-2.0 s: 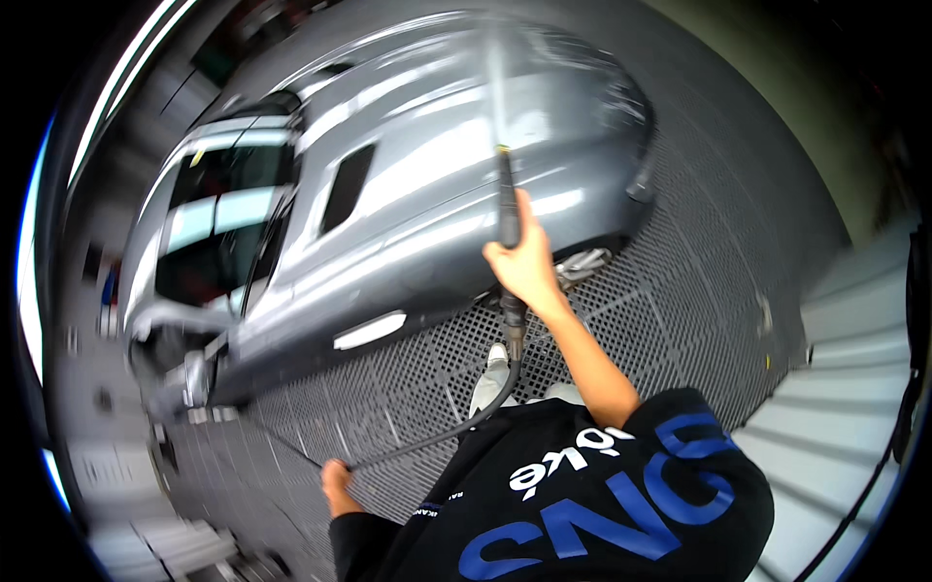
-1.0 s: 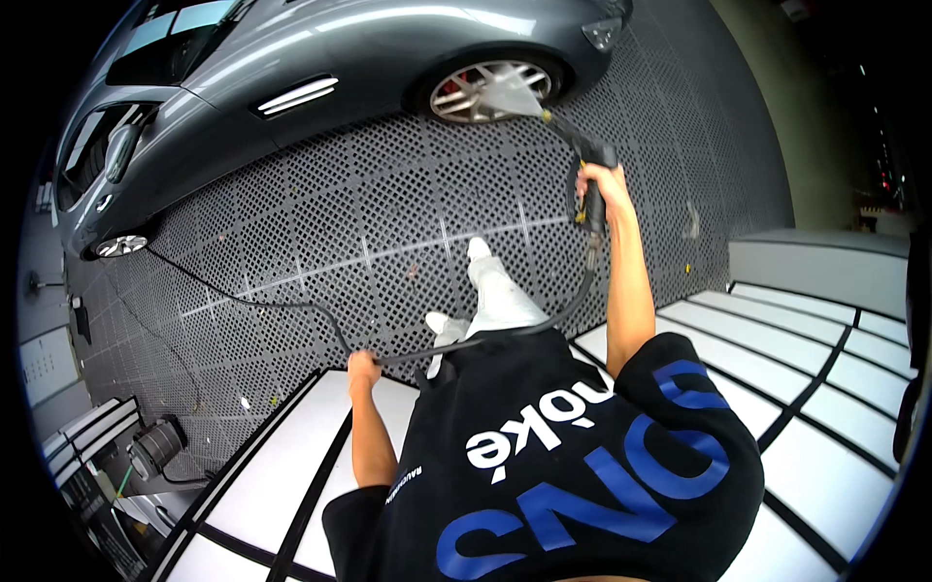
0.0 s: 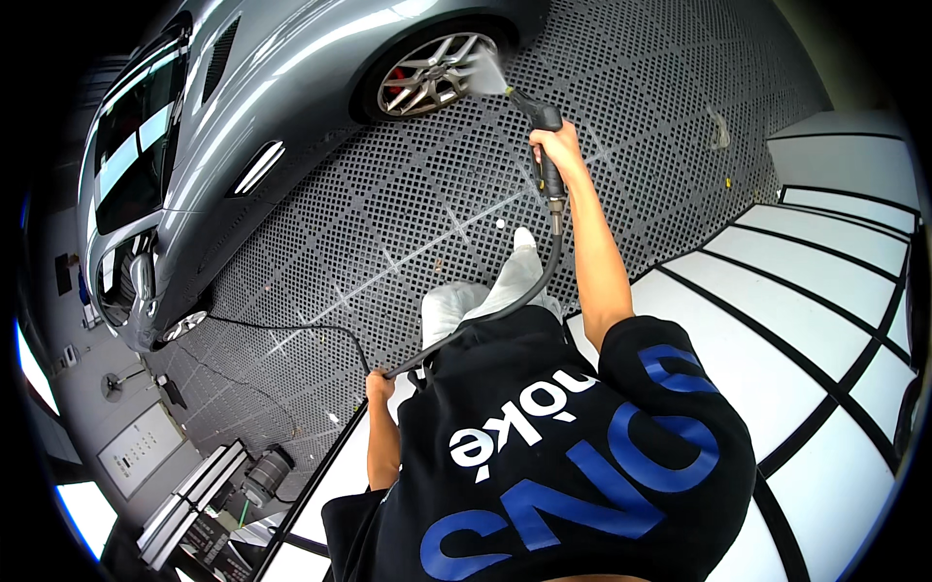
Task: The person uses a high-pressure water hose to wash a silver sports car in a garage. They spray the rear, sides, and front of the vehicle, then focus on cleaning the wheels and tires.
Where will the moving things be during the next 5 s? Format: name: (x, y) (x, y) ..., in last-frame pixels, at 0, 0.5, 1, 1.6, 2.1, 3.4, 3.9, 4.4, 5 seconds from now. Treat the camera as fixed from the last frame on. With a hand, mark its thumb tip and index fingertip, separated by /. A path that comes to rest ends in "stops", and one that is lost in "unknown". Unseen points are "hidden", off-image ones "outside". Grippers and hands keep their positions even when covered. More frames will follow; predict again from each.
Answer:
black pressure washer spray gun: (545, 125) (505, 122) (471, 142) (434, 187) (455, 103) hidden (391, 324) (341, 282) (397, 232)
black high-pressure hose: (469, 326) (435, 314) (444, 332) (510, 267) (395, 292) (280, 374) hidden hidden hidden
white folding partition door with black frame: (815, 378) (815, 378) (815, 378) (815, 378) (815, 378) (457, 564) (583, 558) (603, 443) (754, 366)
left hand: (394, 375)/(389, 373) (378, 355)/(375, 354) (381, 351)/(378, 350) (361, 328)/(361, 323) (432, 223)/(446, 186) (397, 325)/(417, 327) (350, 302)/(368, 293) (315, 286)/(321, 267) (351, 242)/(361, 221)
right hand: (531, 138)/(534, 128) (492, 133)/(495, 124) (467, 163)/(478, 129) (441, 207)/(438, 171) (439, 127)/(483, 102) (318, 556)/(309, 557) (387, 565)/(384, 576) outside (702, 515)/(697, 530)

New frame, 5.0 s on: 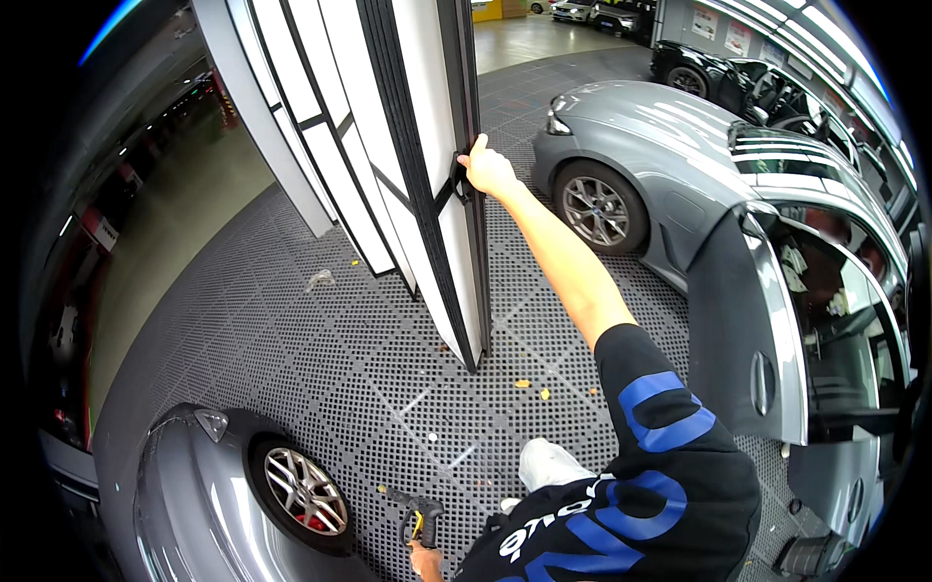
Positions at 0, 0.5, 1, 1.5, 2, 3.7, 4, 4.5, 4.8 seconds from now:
black pressure washer spray gun: (421, 512) (422, 450) (427, 425) (422, 427) (407, 414) (412, 412) (411, 417) (414, 407) (448, 427)
white folding partition door with black frame: (422, 189) (364, 167) (380, 164) (376, 155) (355, 150) (454, 168) (455, 160) (370, 164) (351, 159)
left hand: (434, 551)/(415, 544) (436, 494)/(418, 488) (432, 474)/(418, 467) (433, 473)/(416, 467) (409, 428)/(397, 433) (411, 455)/(398, 445) (409, 454)/(398, 445) (415, 453)/(401, 442) (456, 469)/(440, 465)
right hand: (458, 157)/(482, 144) (373, 114)/(389, 107) (392, 115)/(411, 106) (394, 112)/(410, 103) (385, 129)/(394, 121) (554, 188)/(601, 165) (544, 166)/(581, 142) (394, 116)/(417, 93) (363, 108)/(380, 88)

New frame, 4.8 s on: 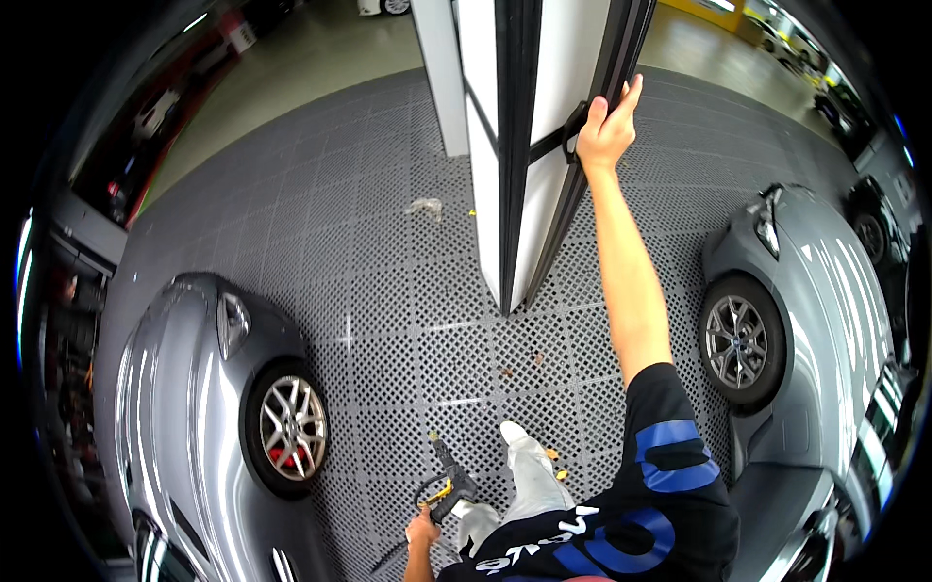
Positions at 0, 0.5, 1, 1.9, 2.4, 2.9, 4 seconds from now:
black pressure washer spray gun: (456, 483) (496, 478) (497, 512) (492, 473) (464, 491) (408, 550) (341, 509)
black high-pressure hose: (390, 554) (406, 548) (412, 568) outside (555, 568) outside (503, 557)
white folding partition door with black frame: (532, 153) (571, 195) (563, 160) stops
left hand: (436, 527)/(426, 510) (465, 521)/(460, 506) (471, 542)/(466, 532) (523, 522)/(501, 514) (564, 561)/(550, 555) (537, 574)/(535, 572) (512, 555)/(513, 555)
right hand: (597, 97)/(641, 82) (648, 189)/(678, 144) outside (486, 494)/(487, 487) (463, 505)/(464, 502) (418, 566)/(404, 552) (354, 524)/(324, 496)

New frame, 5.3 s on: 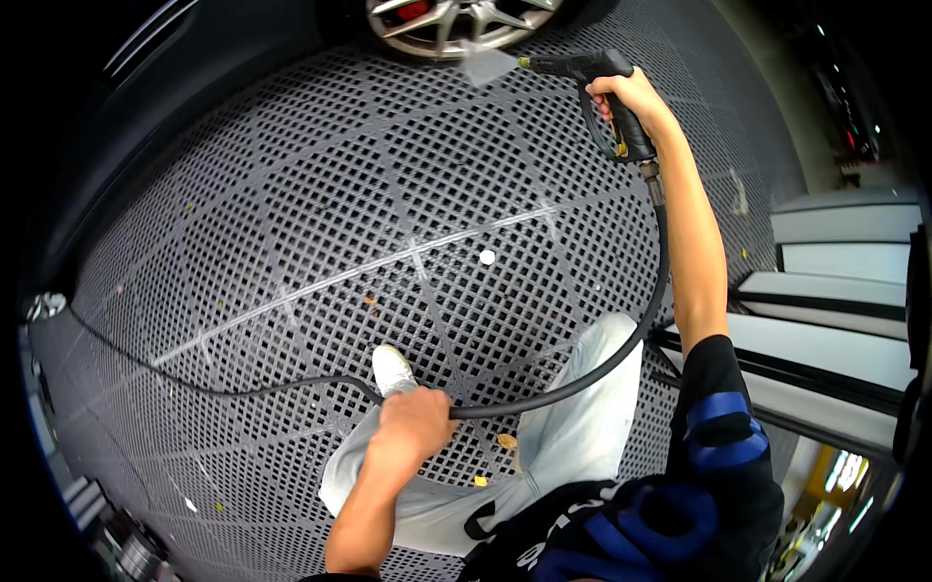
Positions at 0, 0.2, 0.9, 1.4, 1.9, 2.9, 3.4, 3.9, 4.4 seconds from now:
black pressure washer spray gun: (609, 84) (589, 83) (556, 90) (551, 91) (547, 91) (526, 90) (551, 74) (520, 81) (479, 90)
black high-pressure hose: (561, 394) (557, 380) (531, 377) (535, 378) (538, 378) (538, 377) (552, 381) (542, 414) (570, 422)
left hand: (454, 423)/(437, 420) (437, 429)/(419, 425) (403, 463)/(390, 459) (413, 462)/(399, 458) (416, 462)/(404, 458) (425, 455)/(414, 452) (417, 477)/(407, 473) (425, 493)/(420, 513) (469, 479)/(466, 466)
right hand: (592, 89)/(598, 96) (569, 90)/(573, 95) (534, 92)/(540, 96) (533, 96)/(538, 100) (528, 96)/(533, 101) (507, 99)/(512, 102) (529, 84)/(534, 86) (500, 94)/(501, 89) (481, 120)/(469, 91)

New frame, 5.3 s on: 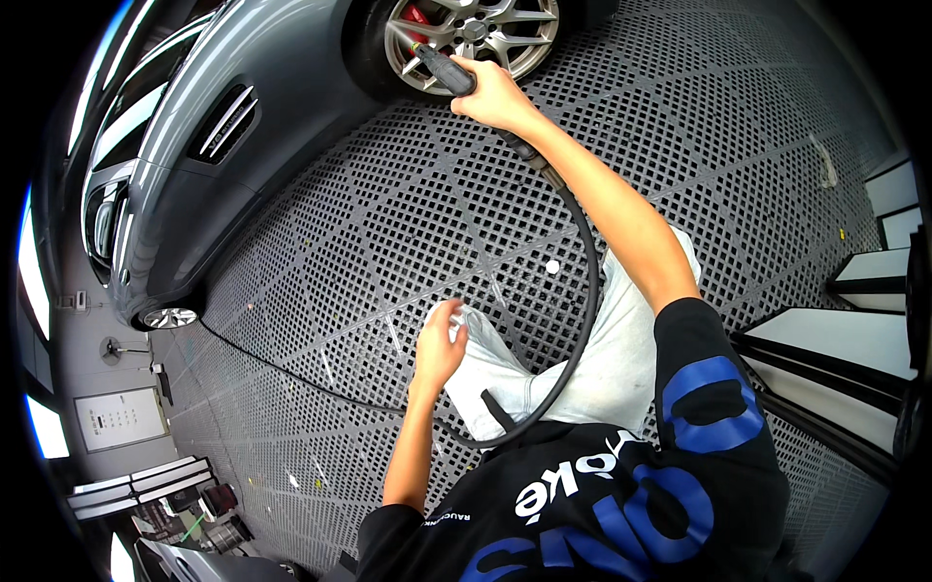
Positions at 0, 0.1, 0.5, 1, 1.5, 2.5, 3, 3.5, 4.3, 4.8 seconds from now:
black pressure washer spray gun: (457, 79) (451, 88) (462, 65) (469, 59) (502, 32) (588, 49) (591, 55) (597, 74) (583, 67) (570, 77)
black high-pressure hose: (561, 386) (562, 383) (567, 375) (572, 373) (569, 371) (579, 370) (584, 372) (584, 378) (537, 333) (552, 329)
left hand: (467, 327)/(461, 302) (451, 348)/(446, 326) (452, 422)/(452, 406) (464, 439)/(466, 426) (468, 435)/(469, 427) (471, 430)/(469, 424) (473, 425)/(473, 423) (473, 428)/(473, 426) (397, 410)/(398, 408) (435, 398)/(435, 401)
right hand: (457, 108)/(449, 71) (453, 114)/(441, 73) (465, 96)/(459, 47) (473, 88)/(458, 42) (498, 60)/(500, 21) (572, 64)/(571, 43) (575, 71)/(576, 50) (583, 89)/(586, 83) (571, 75)/(574, 75) (558, 84)/(562, 85)

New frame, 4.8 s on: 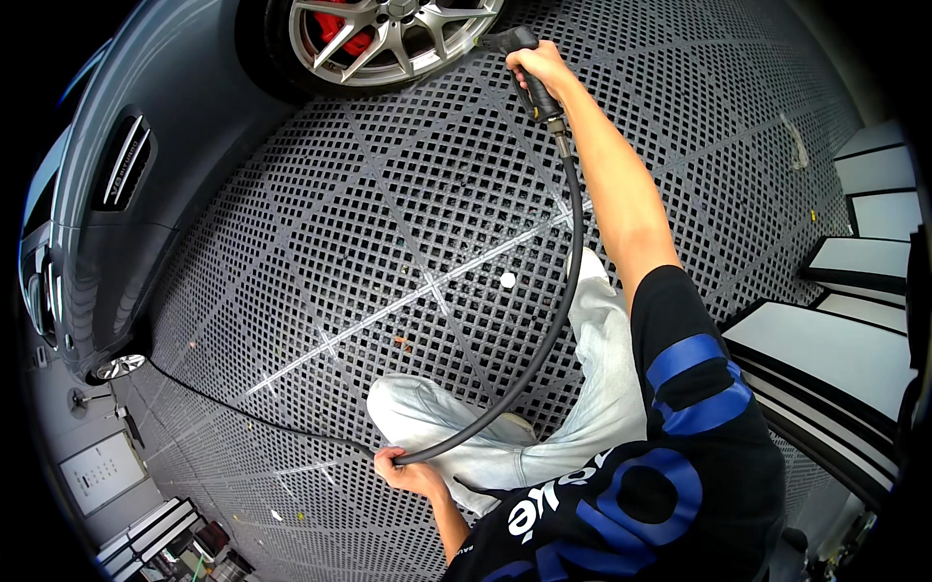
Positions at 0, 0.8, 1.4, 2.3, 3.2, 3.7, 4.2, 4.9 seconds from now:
black pressure washer spray gun: (524, 55) (495, 70) (466, 75) (434, 82) (419, 58) (403, 64) (395, 68) (379, 36)
black high-pressure hose: (521, 378) (530, 389) (530, 390) (524, 389) (526, 385) (530, 390) (527, 390) (518, 442)
left hand: (400, 450)/(401, 455) (407, 440)/(403, 437) (407, 444)/(404, 441) (406, 448)/(405, 448) (406, 447)/(403, 448) (405, 448)/(403, 448) (405, 448)/(403, 446) (359, 450)/(360, 442)
right hand: (510, 66)/(514, 66) (485, 83)/(491, 83) (460, 90)/(465, 90) (426, 99)/(430, 96) (401, 79)/(388, 54) (385, 94)/(381, 80) (379, 99)/(381, 93) (376, 72)/(381, 68)

